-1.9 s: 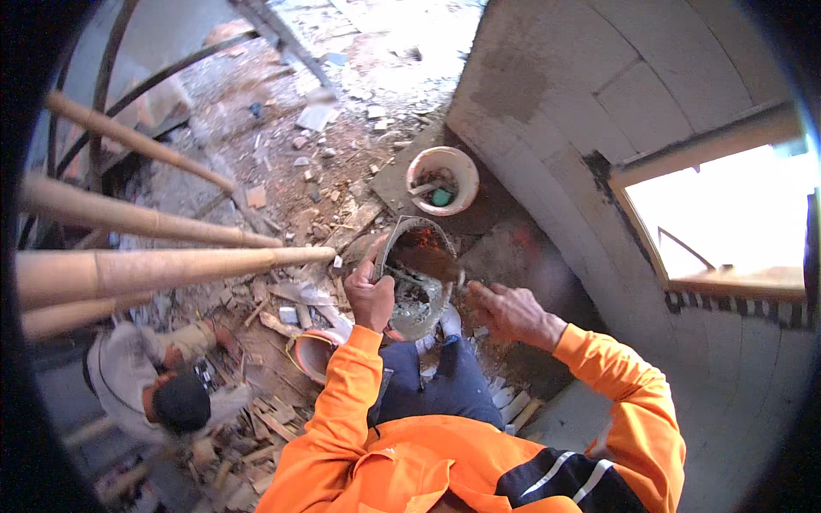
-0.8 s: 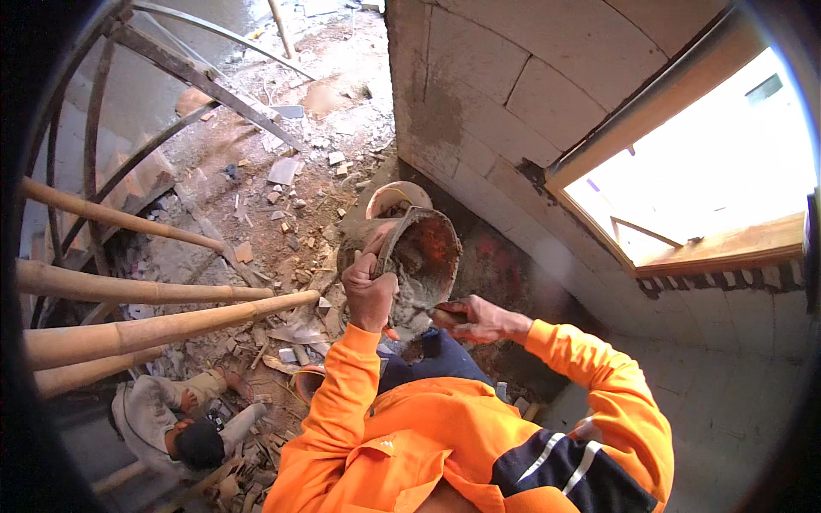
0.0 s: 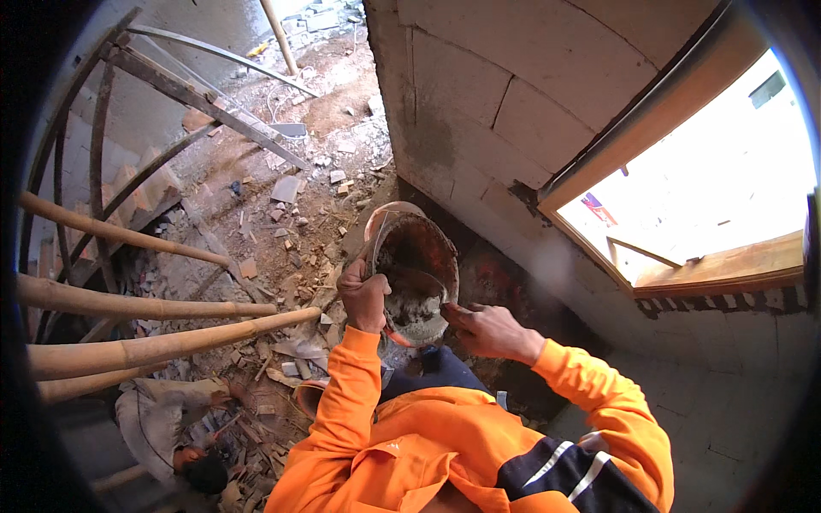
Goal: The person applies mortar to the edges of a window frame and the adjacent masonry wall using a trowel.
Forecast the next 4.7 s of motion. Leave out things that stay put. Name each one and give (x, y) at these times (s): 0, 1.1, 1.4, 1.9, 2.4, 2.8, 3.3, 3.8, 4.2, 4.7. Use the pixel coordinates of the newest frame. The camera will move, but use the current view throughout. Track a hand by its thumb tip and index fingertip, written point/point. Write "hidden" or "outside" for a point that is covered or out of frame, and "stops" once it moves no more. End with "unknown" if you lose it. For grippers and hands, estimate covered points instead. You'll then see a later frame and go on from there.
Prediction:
mortar-coated bucket: (410, 276) (417, 256) (432, 267) (403, 286) (405, 306) (431, 314) (475, 319) (458, 311) (421, 311) (394, 313)
steel trowel with wooden handle: (434, 301) (439, 272) (472, 300) (428, 313) (416, 342) (449, 330) (471, 345) (488, 330) (521, 244) (531, 249)
left hand: (382, 279)/(380, 276) (385, 268)/(380, 270) (407, 277)/(395, 284) (368, 291)/(360, 296) (372, 310)/(383, 281) (396, 319)/(391, 317) (445, 323)/(453, 308) (428, 323)/(426, 319) (396, 324)/(394, 317) (368, 329)/(364, 309)
right hand: (457, 334)/(445, 304) (472, 307)/(452, 280) (493, 328)/(485, 313) (450, 342)/(446, 322) (431, 359)/(424, 344) (466, 369)/(469, 348) (486, 368)/(480, 356) (516, 354)/(520, 341) (551, 257)/(547, 257) (545, 257)/(551, 250)

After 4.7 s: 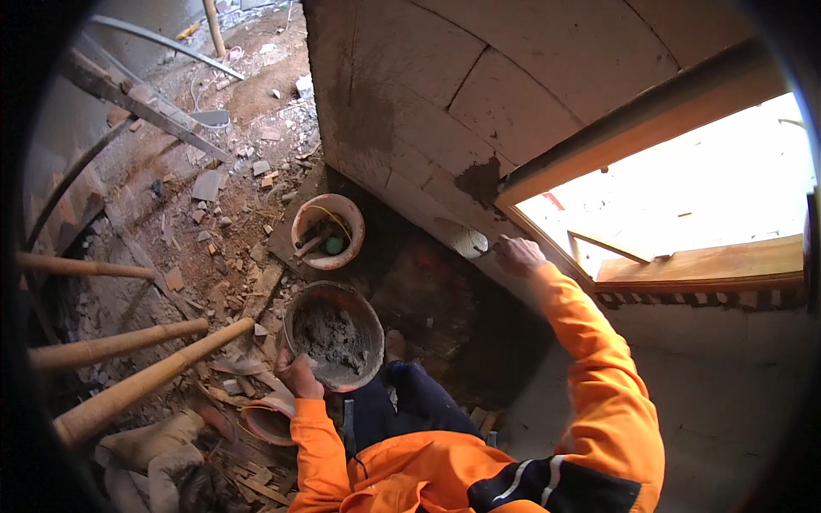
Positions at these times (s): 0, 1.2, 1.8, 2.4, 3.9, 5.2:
mortar-coated bucket: (333, 336) (231, 301) (266, 287) (293, 270) (290, 297) (340, 287)
steel trowel with wooden handle: (482, 246) (445, 173) (439, 167) (444, 170) (465, 169) (448, 242)
left hand: (306, 358)/(298, 335) (193, 321)/(187, 308) (231, 298)/(227, 294) (261, 276)/(262, 253) (258, 300)/(251, 278) (306, 293)/(309, 273)
right hand: (500, 256)/(505, 246) (438, 152)/(430, 150) (430, 146)/(427, 144) (429, 151)/(425, 146) (461, 170)/(455, 169) (436, 263)/(445, 261)

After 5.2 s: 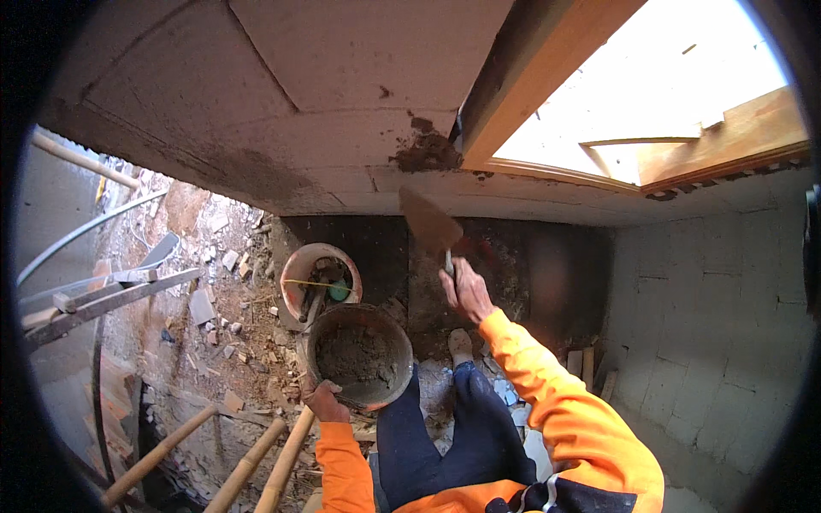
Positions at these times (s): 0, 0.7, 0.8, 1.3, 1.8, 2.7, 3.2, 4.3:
mortar-coated bucket: (359, 357) (382, 355) (382, 340) (388, 316) (382, 334) (390, 313) (400, 298) (445, 350)
steel trowel with wooden handle: (441, 241) (434, 299) (452, 321) (417, 337) (485, 248) (500, 217) (428, 222) (485, 259)
left hand: (330, 385)/(319, 364) (351, 376)/(344, 359) (357, 365)/(347, 343) (366, 340)/(352, 303) (359, 358)/(343, 326) (366, 337)/(352, 309) (372, 331)/(362, 301) (422, 381)/(414, 375)
right hand: (442, 275)/(451, 266) (459, 334)/(462, 316) (485, 332)/(480, 317) (451, 351)/(447, 333) (535, 241)/(532, 226) (540, 251)/(540, 238) (460, 237)/(465, 226) (534, 266)/(536, 250)

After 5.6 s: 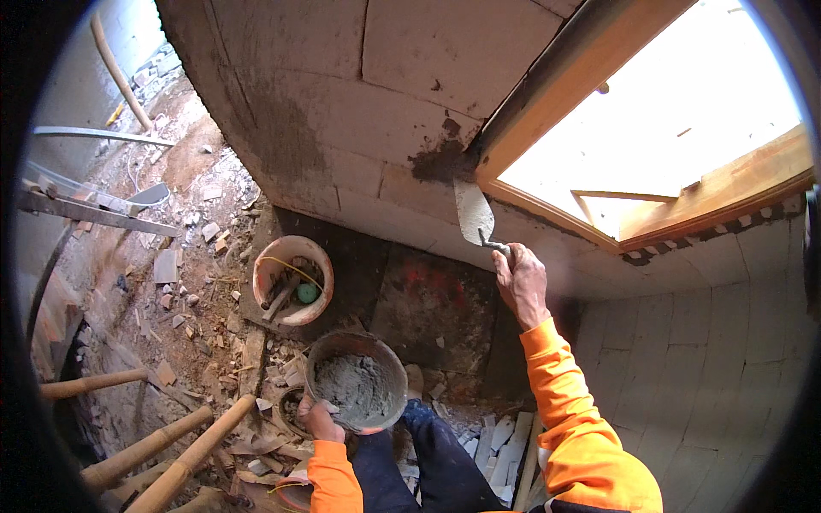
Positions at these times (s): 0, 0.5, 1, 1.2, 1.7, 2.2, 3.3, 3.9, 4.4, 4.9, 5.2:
mortar-coated bucket: (357, 381) (348, 383) (350, 392) (359, 400) (363, 427) (365, 433) (439, 423) (407, 418) (362, 377) (397, 348) (390, 337)
steel trowel with wooden handle: (480, 230) (511, 241) (512, 241) (463, 309) (483, 204) (455, 186) (433, 436) (507, 362) (441, 376) (420, 390) (449, 355)
left hand: (324, 405)/(318, 388) (317, 400)/(311, 381) (314, 415)/(307, 408) (324, 430)/(314, 415) (329, 457)/(318, 443) (336, 467)/(325, 459) (409, 459)/(408, 437) (358, 437)/(332, 454) (319, 386)/(325, 372) (354, 356)/(333, 367) (349, 344)/(334, 349)
right hand: (498, 253)/(508, 249) (524, 277)/(540, 266) (529, 281)/(513, 279) (497, 328)/(498, 329) (504, 221)/(513, 217) (478, 201)/(487, 202) (474, 449)/(458, 432) (544, 396)/(550, 374) (477, 403)/(470, 380) (465, 427)/(475, 415) (493, 398)/(504, 391)

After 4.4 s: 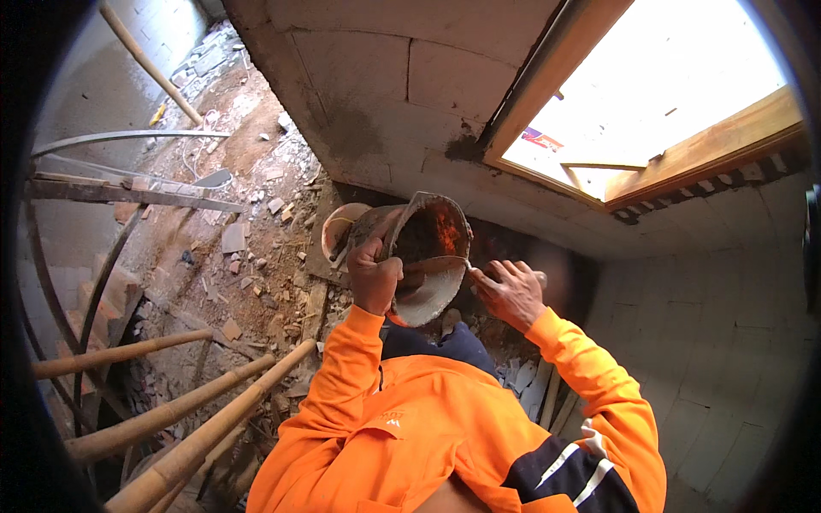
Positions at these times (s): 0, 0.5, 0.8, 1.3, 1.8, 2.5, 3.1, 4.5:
mortar-coated bucket: (418, 256) (435, 247) (432, 248) (396, 276) (410, 275) (436, 256) (402, 279) (403, 281)
steel trowel with wooden handle: (459, 268) (449, 284) (467, 265) (486, 214) (475, 269) (451, 282) (487, 221) (490, 224)
left hand: (397, 263)/(401, 254) (413, 253)/(403, 257) (409, 253)/(401, 255) (373, 287)/(365, 265) (388, 287)/(385, 270) (406, 266)/(407, 263) (375, 288)/(365, 261) (369, 297)/(361, 270)
right hand: (480, 287)/(475, 269) (475, 307)/(483, 303) (494, 294)/(502, 290) (521, 224)/(520, 226) (505, 278)/(507, 268) (483, 303)/(487, 293) (523, 229)/(522, 237) (533, 241)/(531, 230)

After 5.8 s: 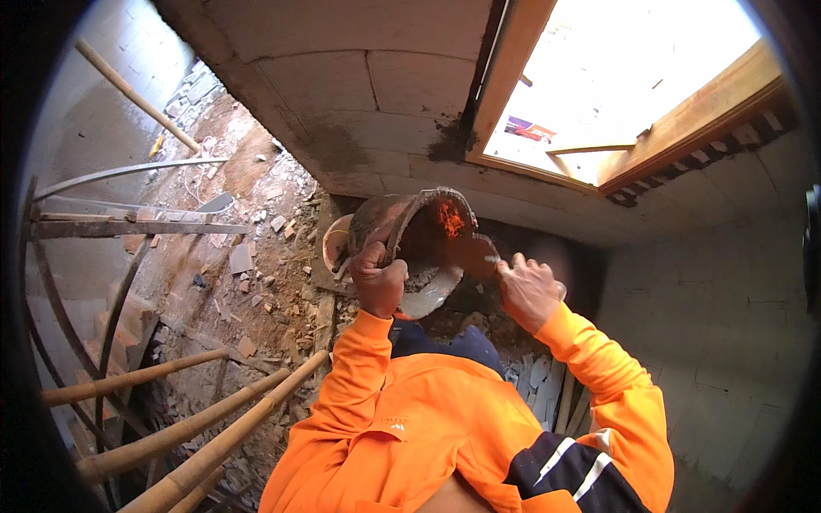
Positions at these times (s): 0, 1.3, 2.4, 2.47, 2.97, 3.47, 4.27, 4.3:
mortar-coated bucket: (416, 250) (406, 255) (407, 271) (408, 270) (405, 258) (416, 242) (428, 226) (425, 223)
steel trowel with wooden handle: (482, 258) (496, 217) (485, 193) (485, 201) (469, 261) (443, 262) stops
left hand: (396, 264)/(395, 257) (381, 268)/(374, 268) (370, 278)/(366, 254) (370, 282)/(366, 255) (375, 264)/(375, 230) (381, 250)/(378, 249) (393, 243)/(385, 244) (387, 240)/(381, 240)
right hand: (509, 285)/(504, 268) (546, 228)/(549, 220) (532, 210)/(528, 206) (527, 206)/(520, 207) (497, 280)/(499, 266) (466, 294)/(464, 267) (464, 299)/(467, 279) (464, 298)/(469, 276)

